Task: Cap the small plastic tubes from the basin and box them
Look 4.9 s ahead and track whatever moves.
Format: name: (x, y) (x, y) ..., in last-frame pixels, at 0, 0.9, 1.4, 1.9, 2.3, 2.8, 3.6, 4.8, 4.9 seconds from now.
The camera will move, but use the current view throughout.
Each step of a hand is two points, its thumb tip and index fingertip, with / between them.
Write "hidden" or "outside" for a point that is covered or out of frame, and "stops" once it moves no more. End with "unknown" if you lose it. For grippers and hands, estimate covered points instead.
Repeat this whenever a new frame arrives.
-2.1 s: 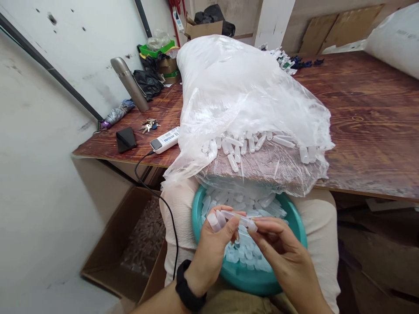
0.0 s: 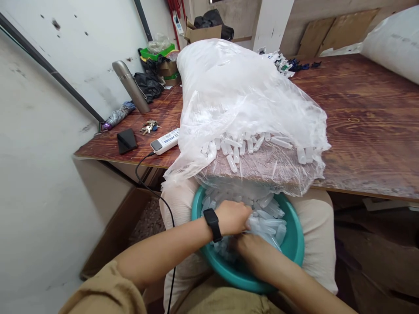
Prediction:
bunch of small translucent plastic tubes: hidden (229, 234) (233, 243) (231, 243) (234, 248) (239, 237) (238, 210) (236, 242) (237, 244)
left hand: (251, 230)/(250, 223) (251, 242)/(249, 230) (246, 247)/(247, 236) (245, 245)/(245, 233) (247, 247)/(250, 236) (246, 230)/(247, 225) (244, 218)/(235, 210) (247, 244)/(239, 236) (248, 245)/(240, 237)
right hand: (242, 249)/(230, 254) (261, 237)/(251, 218) (258, 247)/(247, 228) (258, 244)/(254, 223) (260, 244)/(254, 226) (254, 232)/(266, 254) (249, 235)/(237, 235) (267, 250)/(255, 235) (265, 253)/(253, 237)

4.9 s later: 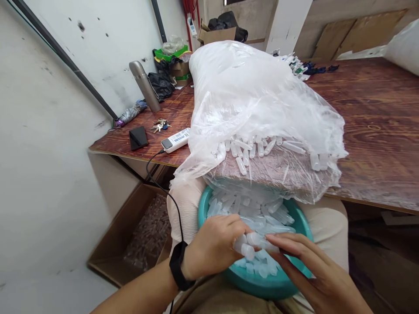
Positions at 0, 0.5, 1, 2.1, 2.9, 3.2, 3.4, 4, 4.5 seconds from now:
bunch of small translucent plastic tubes: (246, 246) (250, 251) (248, 252) (148, 208) hidden hidden hidden hidden hidden
left hand: (258, 248)/(249, 239) (254, 245)/(254, 242) (253, 250)/(250, 244) (156, 205)/(145, 193) (230, 215)/(229, 214) (216, 214)/(221, 213) (190, 206)/(194, 209) (175, 151)/(170, 135) (224, 196)/(229, 193)
right hand: (275, 257)/(264, 240) (276, 257)/(269, 254) (272, 260)/(258, 237) (246, 262)/(228, 258) (243, 265)/(229, 267) (245, 256)/(232, 251) (243, 253)/(231, 249) (251, 251)/(237, 246) (253, 237)/(247, 227)

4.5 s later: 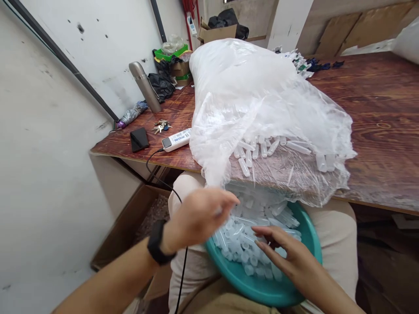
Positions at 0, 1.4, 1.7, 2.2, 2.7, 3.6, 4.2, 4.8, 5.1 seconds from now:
bunch of small translucent plastic tubes: hidden (256, 228) (262, 235) (260, 227) (244, 228) (241, 222) (247, 244) (249, 257) (256, 254)
left hand: (227, 200)/(232, 197) (252, 218)/(242, 217) (258, 226)/(247, 224) (260, 221)/(248, 219) (253, 234)/(247, 230) (253, 224)/(256, 228) (267, 252)/(269, 244) (268, 268)/(267, 256) (258, 260)/(257, 250)
right hand: (258, 242)/(251, 231) (271, 243)/(274, 235) (284, 234)/(273, 220) (276, 235)/(271, 259) (256, 271)/(240, 264) (264, 234)/(256, 227) (275, 252)/(268, 240) (275, 259)/(279, 281) (266, 248)/(266, 265)

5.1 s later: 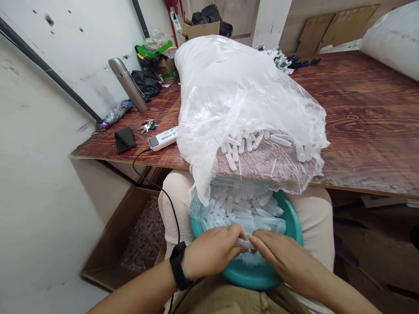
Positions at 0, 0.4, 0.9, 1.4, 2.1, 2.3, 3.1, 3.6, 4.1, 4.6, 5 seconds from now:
bunch of small translucent plastic tubes: (244, 243) (239, 238) (232, 231) (234, 231) (226, 209) (224, 210) (225, 218) (228, 204) (247, 213) (236, 203) (226, 216)
left hand: (245, 249)/(244, 240) (235, 246)/(234, 238) (245, 238)/(245, 231) (254, 243)/(244, 239) (243, 209)/(234, 198) (239, 206)/(231, 204) (243, 216)/(235, 213) (245, 203)/(239, 197) (245, 221)/(246, 216) (252, 211)/(242, 208) (241, 205)/(235, 202)
right hand: (252, 237)/(253, 253) (237, 217)/(226, 221) (260, 225)/(255, 219) (263, 236)/(256, 225) (256, 229)/(250, 220) (257, 230)/(253, 218) (264, 222)/(256, 215) (254, 216)/(249, 234) unknown

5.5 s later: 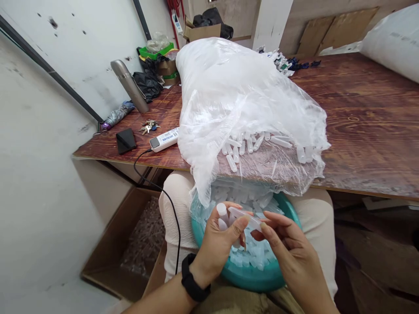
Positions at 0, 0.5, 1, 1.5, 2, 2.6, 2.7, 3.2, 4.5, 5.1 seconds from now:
bunch of small translucent plastic tubes: (227, 220) (228, 222) (230, 223) (230, 222) (236, 204) (238, 208) (239, 209) (225, 222) (239, 248) (238, 259)
left hand: (247, 216)/(238, 210) (246, 215)/(237, 212) (250, 219)/(242, 213) (251, 219)/(241, 214) (243, 214)/(239, 210) (246, 220)/(238, 216) (251, 218)/(243, 217) (243, 220)/(239, 224) (243, 251)/(248, 242) (241, 261)/(245, 254)
right hand: (264, 225)/(260, 217) (258, 229)/(253, 218) (264, 224)/(258, 251) (257, 228)/(253, 245) (247, 262)/(230, 255) (248, 264)/(231, 263) (250, 265)/(233, 261) (244, 261)/(230, 263) (260, 252)/(257, 248) (259, 260)/(245, 249)

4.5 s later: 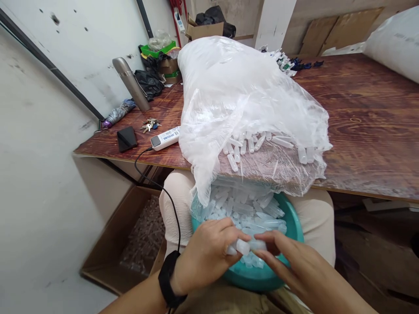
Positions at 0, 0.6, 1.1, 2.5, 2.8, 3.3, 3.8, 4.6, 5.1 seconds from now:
bunch of small translucent plastic tubes: (240, 248) (239, 259) (139, 228) hidden hidden hidden hidden hidden hidden
small translucent plastic tube: hidden hidden hidden (222, 213) (220, 224) (235, 239) (240, 250) (241, 245) hidden
small translucent plastic cap: hidden hidden hidden hidden (245, 222) (251, 237) (254, 249) (255, 247) hidden
left hand: (243, 251)/(248, 241) (241, 261)/(245, 253) (153, 225)/(145, 218) (226, 220)/(230, 209) (228, 225)/(231, 219) (238, 244)/(238, 234) (244, 256)/(243, 247) (248, 250)/(246, 244) (231, 232)/(237, 224)
right hand: (260, 252)/(257, 247) (260, 260)/(245, 248) (233, 249)/(228, 248) (246, 224)/(234, 224) (242, 222)/(235, 210) (252, 243)/(246, 233) (256, 253)/(254, 257) (258, 255)/(245, 241) (249, 227)/(243, 226)

